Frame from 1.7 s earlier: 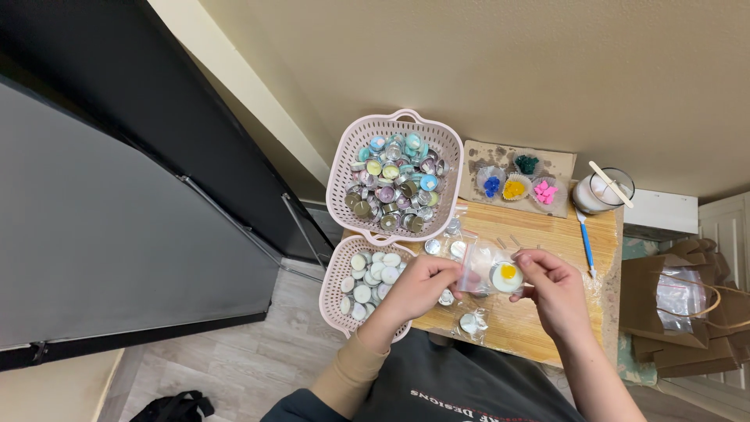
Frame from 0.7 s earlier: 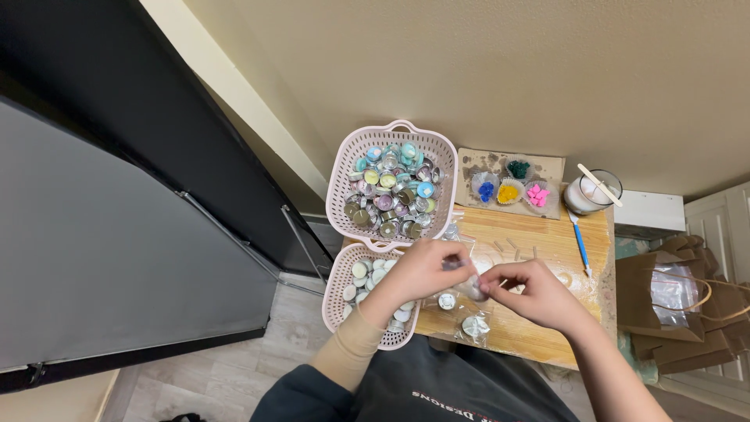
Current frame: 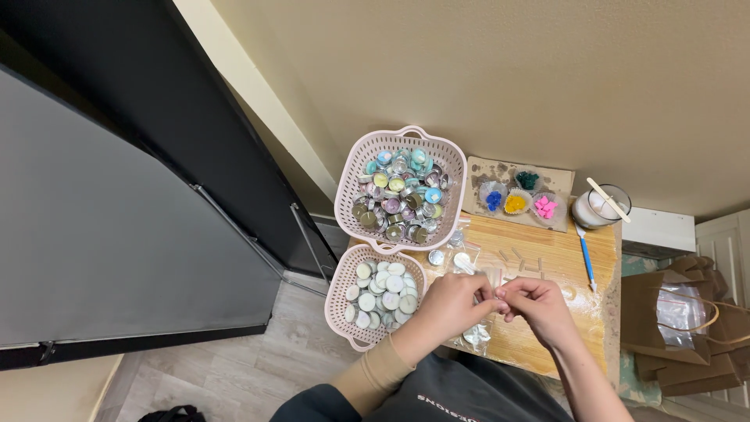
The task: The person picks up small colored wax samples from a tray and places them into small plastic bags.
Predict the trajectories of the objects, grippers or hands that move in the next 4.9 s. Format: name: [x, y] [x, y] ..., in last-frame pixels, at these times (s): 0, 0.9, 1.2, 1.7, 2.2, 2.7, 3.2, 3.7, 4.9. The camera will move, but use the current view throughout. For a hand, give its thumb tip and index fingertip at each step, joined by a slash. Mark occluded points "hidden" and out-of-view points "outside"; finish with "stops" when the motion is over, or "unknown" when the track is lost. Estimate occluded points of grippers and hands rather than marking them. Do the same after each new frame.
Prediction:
left hand: [502, 307]/[483, 301] [499, 313]/[496, 311] [494, 296]/[490, 294] [493, 288]/[498, 290] [488, 286]/[492, 291] [488, 295]/[475, 297] [473, 280]/[466, 285] [499, 323]/[512, 271] [490, 303]/[505, 267]
right hand: [504, 293]/[499, 295] [504, 296]/[499, 296] [497, 293]/[501, 295] [507, 280]/[499, 286] [506, 281]/[494, 283] [486, 288]/[494, 304] [496, 294]/[499, 298] [512, 292]/[518, 300] [498, 291]/[491, 283]

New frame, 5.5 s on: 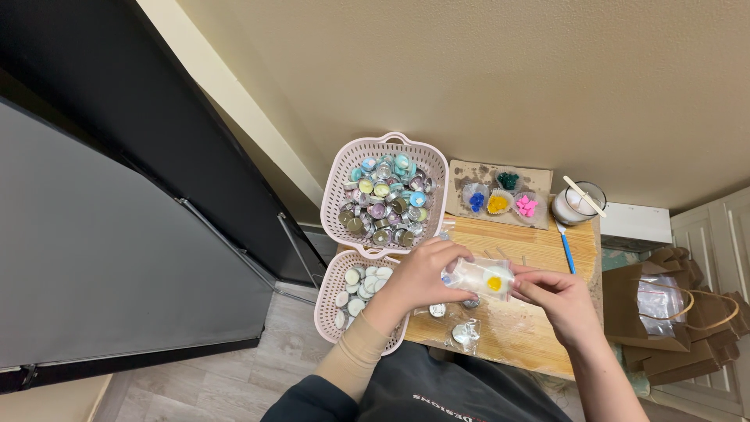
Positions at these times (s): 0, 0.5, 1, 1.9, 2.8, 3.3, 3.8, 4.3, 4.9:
clear zip bag: [478, 278] [487, 278] [452, 253] [509, 294] [642, 290] [657, 299] [650, 298] stops
white tealight candle: [497, 281] [526, 277] [500, 284] hidden hidden [486, 280] stops
yellow wax piece: [495, 282] [524, 281] [497, 287] hidden hidden [486, 281] stops
left hand: [472, 295]/[471, 258] [459, 275]/[455, 275] [437, 266]/[435, 262] [497, 273]/[494, 276] [512, 283]/[512, 271] [445, 283]/[449, 279] [444, 284]/[448, 281] [445, 274]/[449, 271] [445, 280]/[444, 268]
right hand: [520, 285]/[514, 280] [541, 281]/[535, 277] [508, 288]/[512, 291] [513, 281]/[503, 284] [637, 293]/[626, 295] [657, 298]/[663, 301] [651, 317]/[663, 300] [516, 296]/[532, 276] [481, 291]/[489, 272]

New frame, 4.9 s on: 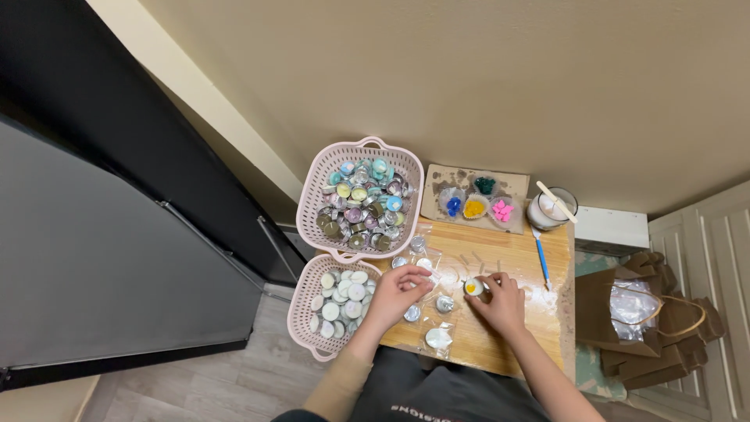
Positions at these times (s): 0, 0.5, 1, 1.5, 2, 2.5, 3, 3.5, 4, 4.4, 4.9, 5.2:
white tealight candle: [473, 287] [460, 272] [453, 264] [451, 265] [451, 264] [416, 272] [368, 290] [349, 291] [334, 309] [319, 303] hidden hidden
yellow wax piece: [470, 288] [459, 274] [453, 268] [452, 269] [452, 270] [489, 221] [486, 212] hidden hidden hidden hidden hidden
clear zip bag: [420, 240] [420, 240] [420, 240] [420, 240] [420, 240] [420, 240] [420, 240] [420, 240] [421, 237] [436, 236] [448, 265] [466, 287]
white tealight candle: [418, 245] [418, 245] [418, 245] [418, 245] [418, 245] [418, 245] [418, 245] [418, 245] [420, 243] [437, 238] [463, 273] [463, 295]
dark green wax piece: hidden hidden hidden hidden hidden hidden hidden hidden hidden hidden [473, 277] [460, 294]
left hand: [430, 287]/[430, 276] [446, 269]/[464, 260] [445, 274]/[453, 251] [446, 277]/[452, 254] [444, 275]/[452, 253] [409, 285]/[413, 262] [371, 310]/[371, 281] [355, 308]/[353, 283] [349, 307]/[336, 282] [338, 304]/[325, 282] [460, 286]/[462, 271] [454, 281]/[466, 279]
right hand: [468, 297]/[477, 278] [459, 288]/[466, 252] [461, 278]/[462, 264] [459, 279]/[462, 262] [466, 276]/[469, 268] [498, 223]/[502, 222] [490, 213]/[494, 213] [489, 226]/[489, 219] [420, 249]/[440, 241] [439, 249]/[453, 248] [465, 289]/[475, 281] [513, 292]/[523, 274]

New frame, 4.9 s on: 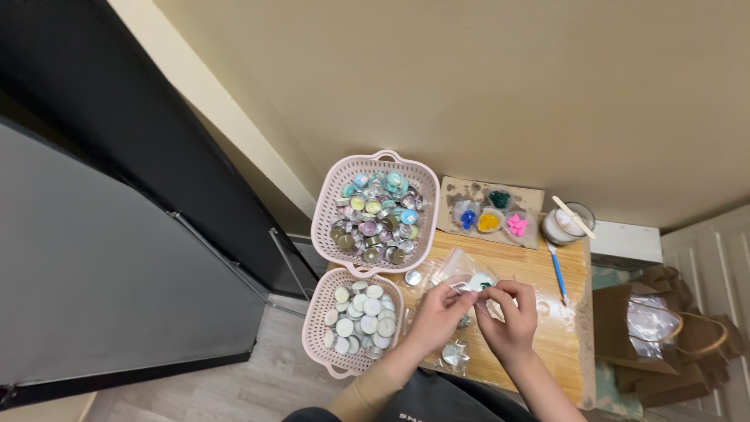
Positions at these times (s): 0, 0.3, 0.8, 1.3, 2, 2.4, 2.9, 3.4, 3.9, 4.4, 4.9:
clear zip bag: [465, 274] [494, 301] [522, 318] [535, 312] [536, 320] [529, 321] [531, 337] [538, 334] [533, 330] [532, 327] [531, 322]
white tealight candle: [480, 282] [490, 309] [506, 320] [536, 303] [536, 308] [529, 315] [520, 330] [515, 328] [513, 326] [516, 324] [520, 322]
dark green wax piece: [485, 286] [472, 303] [476, 301] hidden hidden hidden [489, 308] [478, 304] [484, 307] [490, 310] [496, 313]
left hand: [471, 295]/[473, 280] [466, 289]/[478, 287] [487, 287]/[489, 280] [508, 302]/[495, 295] [507, 311]/[511, 312] [497, 303]/[487, 306] [517, 357]/[521, 281] [518, 334]/[519, 291] [521, 340]/[520, 297] [502, 307]/[487, 256] [482, 305]/[485, 310]
right hand: [477, 298]/[487, 290] [526, 302]/[536, 283] [524, 297]/[510, 300] [512, 309]/[506, 310] [513, 311]/[508, 311] [508, 310]/[505, 314] [527, 311]/[523, 322] [528, 313]/[534, 309] [508, 315]/[503, 327] [508, 310]/[498, 309] [516, 311]/[512, 300]

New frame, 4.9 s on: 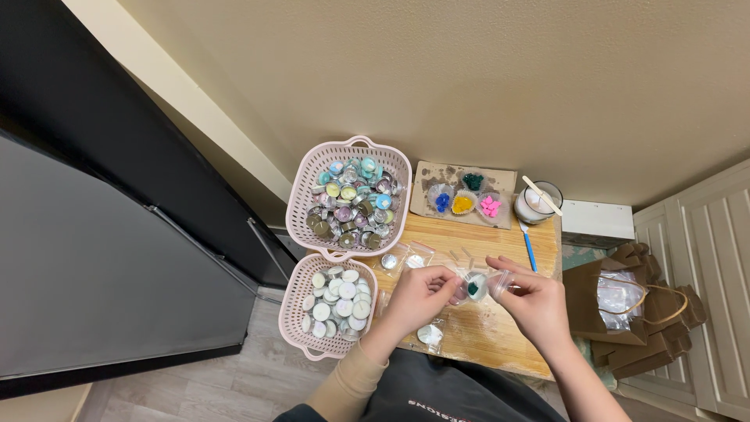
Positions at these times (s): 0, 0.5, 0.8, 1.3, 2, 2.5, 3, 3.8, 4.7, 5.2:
clear zip bag: [484, 285] [489, 283] [480, 284] [476, 268] [484, 282] [477, 281] [447, 271] [368, 247] [467, 270] [485, 278]
white tealight candle: [475, 286] [482, 282] [467, 283] [474, 262] [482, 281] [488, 281] [467, 272] [382, 283] hidden hidden
dark green wax piece: [472, 288] [476, 285] [457, 280] [464, 257] [470, 280] [460, 274] [428, 266] [351, 254] [444, 266] [464, 271]
left hand: [458, 282]/[462, 287] [460, 279]/[455, 279] [443, 267]/[444, 274] [457, 286]/[461, 248] [469, 295]/[467, 269] [459, 290]/[456, 267] [412, 259]/[427, 254] [329, 248]/[344, 245] [430, 250]/[442, 252] [449, 265]/[458, 250]
right hand: [492, 285]/[488, 276] [500, 290]/[504, 282] [498, 299]/[494, 285] [501, 287]/[497, 272] [502, 291]/[495, 272] [510, 289]/[498, 285] [494, 272]/[486, 270] [377, 291]/[381, 286] [495, 280]/[481, 264] [502, 281]/[479, 265]

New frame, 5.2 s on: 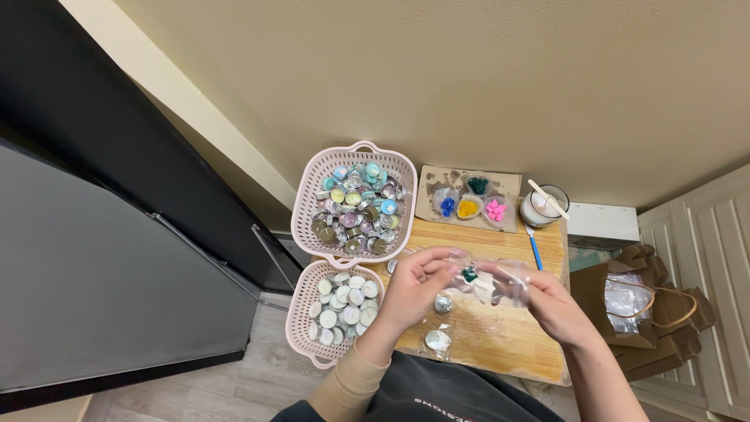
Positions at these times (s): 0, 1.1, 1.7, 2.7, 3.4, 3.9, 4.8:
left hand: [453, 269]/[462, 254] [470, 293]/[467, 239] [463, 299]/[464, 235] [456, 271]/[463, 273] [465, 277]/[463, 275] [467, 279]/[466, 277] [455, 266]/[457, 263]
right hand: [507, 284]/[483, 269] [505, 295]/[485, 271] [502, 290]/[475, 274] [498, 294]/[472, 264] [486, 292]/[482, 275] [486, 290]/[482, 279] [491, 282]/[490, 268]

